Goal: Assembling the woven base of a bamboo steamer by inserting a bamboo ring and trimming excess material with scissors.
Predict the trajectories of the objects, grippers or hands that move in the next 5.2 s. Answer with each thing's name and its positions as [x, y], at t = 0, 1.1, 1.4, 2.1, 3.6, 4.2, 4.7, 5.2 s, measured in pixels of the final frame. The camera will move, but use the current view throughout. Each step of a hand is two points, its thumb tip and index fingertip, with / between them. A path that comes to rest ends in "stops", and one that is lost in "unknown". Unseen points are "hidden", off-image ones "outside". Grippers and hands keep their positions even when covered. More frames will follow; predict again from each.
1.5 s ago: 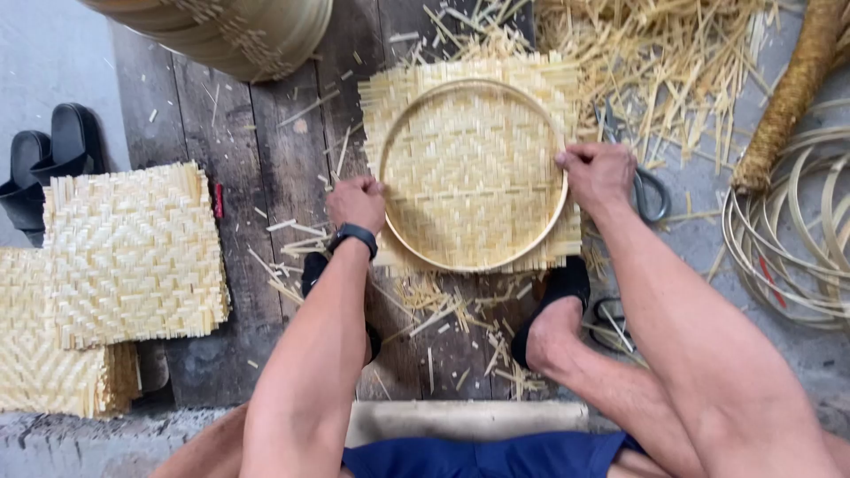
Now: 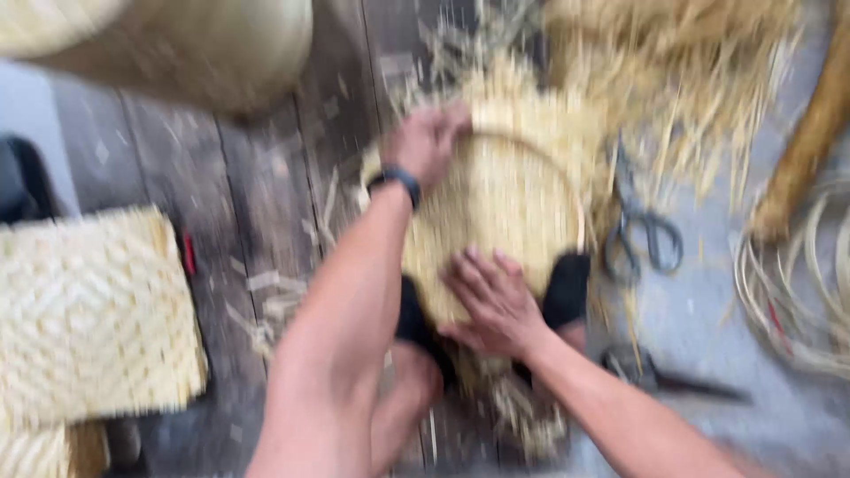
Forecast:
woven bamboo mat: [489, 219] [465, 243] [466, 235] [466, 247] [459, 270] [454, 275] stops
thin bamboo ring: [489, 228] [465, 246] [465, 238] [466, 251] [456, 268] stops
grey metal scissors: [632, 219] [632, 219] [632, 219] [632, 219] [632, 219] [599, 274] [546, 233] [566, 227]
left hand: [460, 115]/[467, 122] [460, 130]/[433, 163] [461, 123]/[432, 151] [365, 148]/[382, 167] [362, 235]/[343, 227] [514, 275]/[464, 221] [506, 284]/[464, 222] [491, 300]/[476, 227]
right hand: [445, 320]/[446, 266] [542, 156]/[541, 193] [546, 152]/[535, 191] [571, 170]/[574, 182] [577, 269]/[573, 251] [590, 307]/[596, 285] [568, 245]/[580, 243] [592, 228]/[598, 229]

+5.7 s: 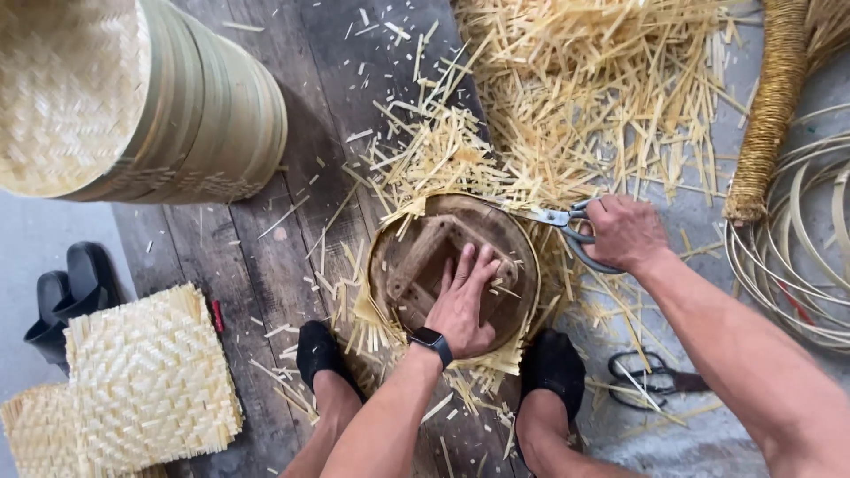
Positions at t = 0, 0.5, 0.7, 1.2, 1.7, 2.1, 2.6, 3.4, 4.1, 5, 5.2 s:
grey metal scissors: [560, 220] [565, 224] [521, 218] [524, 219] [530, 213] [519, 209] [519, 212] [528, 217] [564, 225] stops
left hand: [484, 330]/[498, 266] [528, 330]/[485, 263] [513, 284]/[473, 251] [500, 311]/[461, 259] [495, 328]/[467, 264] [483, 346]/[478, 280] [504, 275]/[431, 242] [488, 313]/[460, 243] [455, 337]/[482, 273] [490, 319]/[458, 258] [490, 329]/[469, 264]
right hand: [585, 226]/[598, 218] [575, 242]/[602, 219] [542, 235]/[560, 206] [542, 229]/[559, 213] [546, 213]/[565, 207] [541, 217]/[560, 195] [551, 218]/[563, 208] [531, 222]/[564, 204] [582, 228]/[587, 223] [568, 224]/[588, 223] [561, 230]/[587, 215]

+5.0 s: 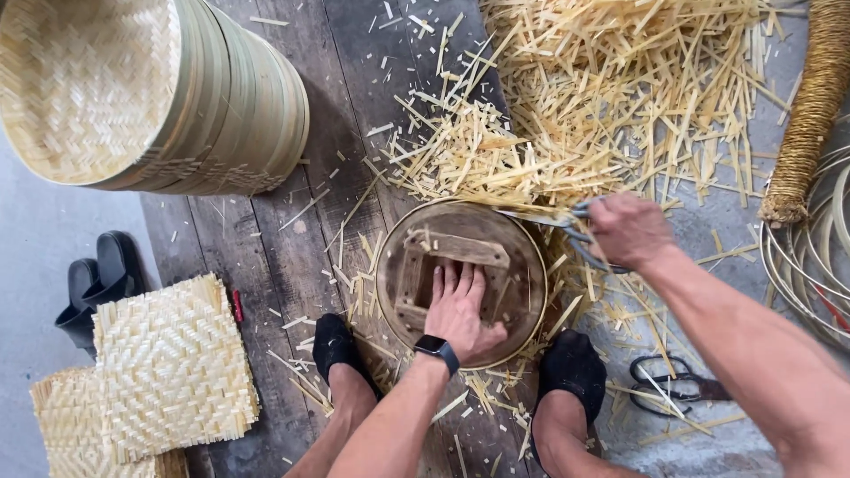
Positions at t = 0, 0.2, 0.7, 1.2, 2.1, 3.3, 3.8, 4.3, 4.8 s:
woven bamboo mat: [460, 284] [463, 284] [467, 286] [473, 287] [478, 290] [481, 266] [431, 267] [410, 249] [435, 266]
thin bamboo ring: [460, 284] [463, 284] [467, 286] [473, 287] [478, 290] [481, 266] [438, 266] [410, 250] [435, 267]
round wooden mold: [460, 284] [463, 284] [467, 286] [475, 289] [477, 289] [479, 266] [455, 274] [581, 367] [408, 306]
grey metal scissors: [571, 223] [573, 223] [553, 218] [644, 195] [664, 209] stops
left hand: [500, 319]/[467, 256] [499, 328]/[478, 262] [485, 346]/[488, 275] [488, 226]/[481, 235] [422, 233]/[416, 237] [467, 345]/[453, 346] [443, 337]/[421, 314] [345, 292]/[353, 272] [341, 224]/[344, 234]
right hand: [583, 220]/[604, 219] [575, 227]/[603, 211] [560, 227]/[591, 205] [653, 230]/[696, 204] [627, 273]/[645, 247] [558, 302]/[564, 306] [493, 300]/[496, 243] [715, 342]/[631, 280] [569, 295]/[518, 306]

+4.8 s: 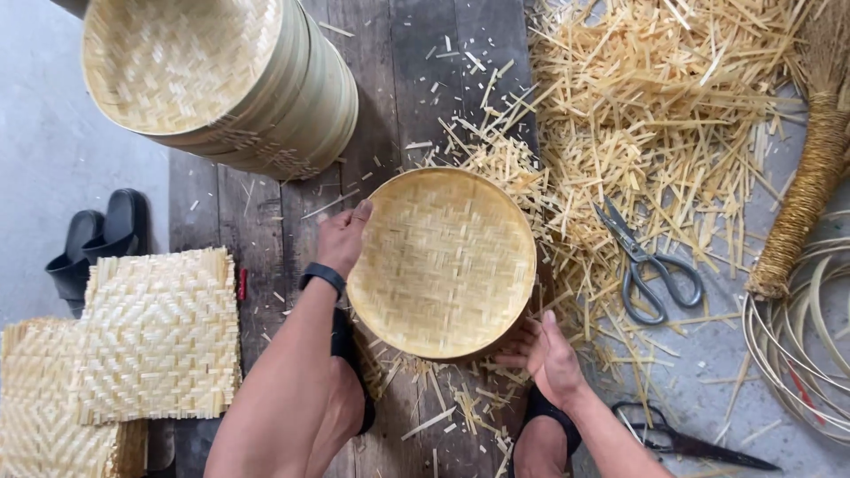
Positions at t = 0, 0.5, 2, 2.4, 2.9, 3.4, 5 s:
woven bamboo mat: [441, 263] [488, 194] [168, 99] stops
thin bamboo ring: [441, 263] [487, 194] [167, 105] stops
woven bamboo mat: [159, 335] [159, 335] [162, 324] [140, 329] [457, 272] [455, 275] [448, 269]
left hand: [369, 204]/[364, 218] [481, 319]/[491, 270] [247, 332]/[220, 331] [209, 323]/[194, 326] [454, 386]/[459, 368] [380, 286]/[370, 284] [382, 275]/[366, 266]
right hand: [555, 309]/[505, 316] [550, 341]/[529, 347] [550, 341]/[543, 348] [542, 334]/[535, 339] [558, 284]/[546, 282] [501, 299]/[532, 254] outside

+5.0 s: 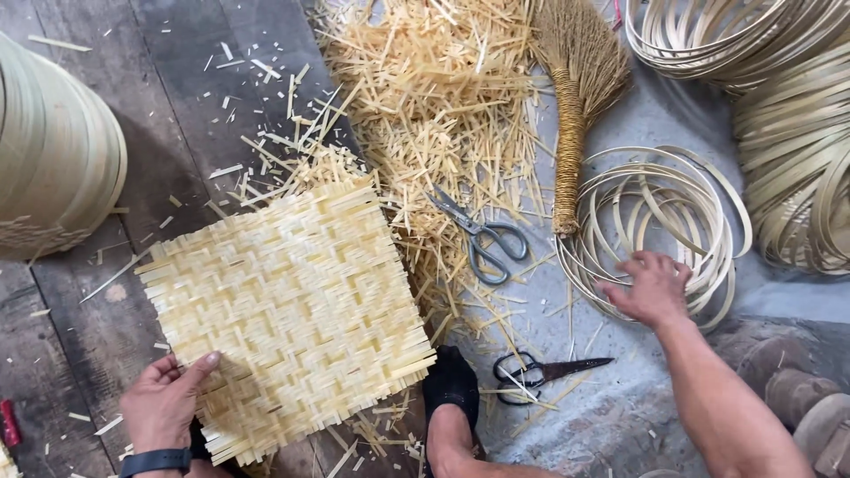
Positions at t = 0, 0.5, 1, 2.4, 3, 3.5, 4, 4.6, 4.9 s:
woven bamboo mat: [286, 316] [314, 308] [281, 293] stops
thin bamboo ring: [651, 239] [586, 207] [524, 177] hidden hidden [254, 279] [286, 271] [295, 270] [304, 279]
left hand: [209, 357]/[185, 356] [221, 350]/[196, 350] [203, 311]/[144, 312] [129, 340]/[157, 357] unknown

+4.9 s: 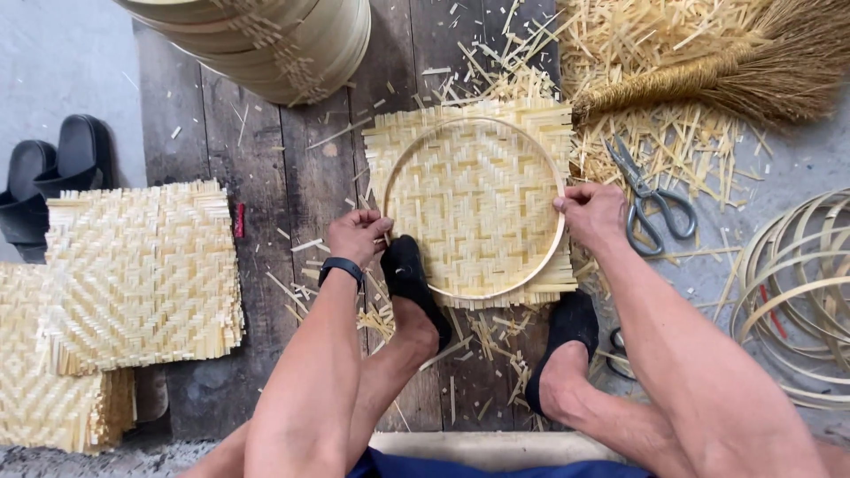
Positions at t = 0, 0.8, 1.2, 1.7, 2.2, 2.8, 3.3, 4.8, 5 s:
grey metal scissors: [647, 197] [647, 197] [647, 197] [647, 197] [647, 197] [647, 197] [647, 197] [647, 197] [621, 195]
woven bamboo mat: [471, 203] [477, 189] [487, 192] [486, 211] [479, 218] [464, 222] [455, 220] [506, 194] [494, 189]
thin bamboo ring: [474, 208] [484, 195] [487, 194] [488, 204] [480, 214] [464, 226] [455, 222] [509, 191] [495, 186]
left hand: [387, 216]/[380, 213] [464, 137]/[454, 108] [469, 111]/[472, 108] [473, 121]/[465, 137] [460, 135]/[444, 161] [390, 168]/[381, 180] [364, 179]/[368, 208] [430, 188]/[417, 168] [506, 223]/[534, 213]
right hand: [558, 200]/[564, 194] [454, 293]/[460, 226] [464, 244]/[460, 209] [496, 126]/[494, 125] [536, 145]/[538, 182] [583, 187]/[591, 184] [613, 166]/[624, 140] [586, 206]/[583, 196] [617, 215]/[630, 202]

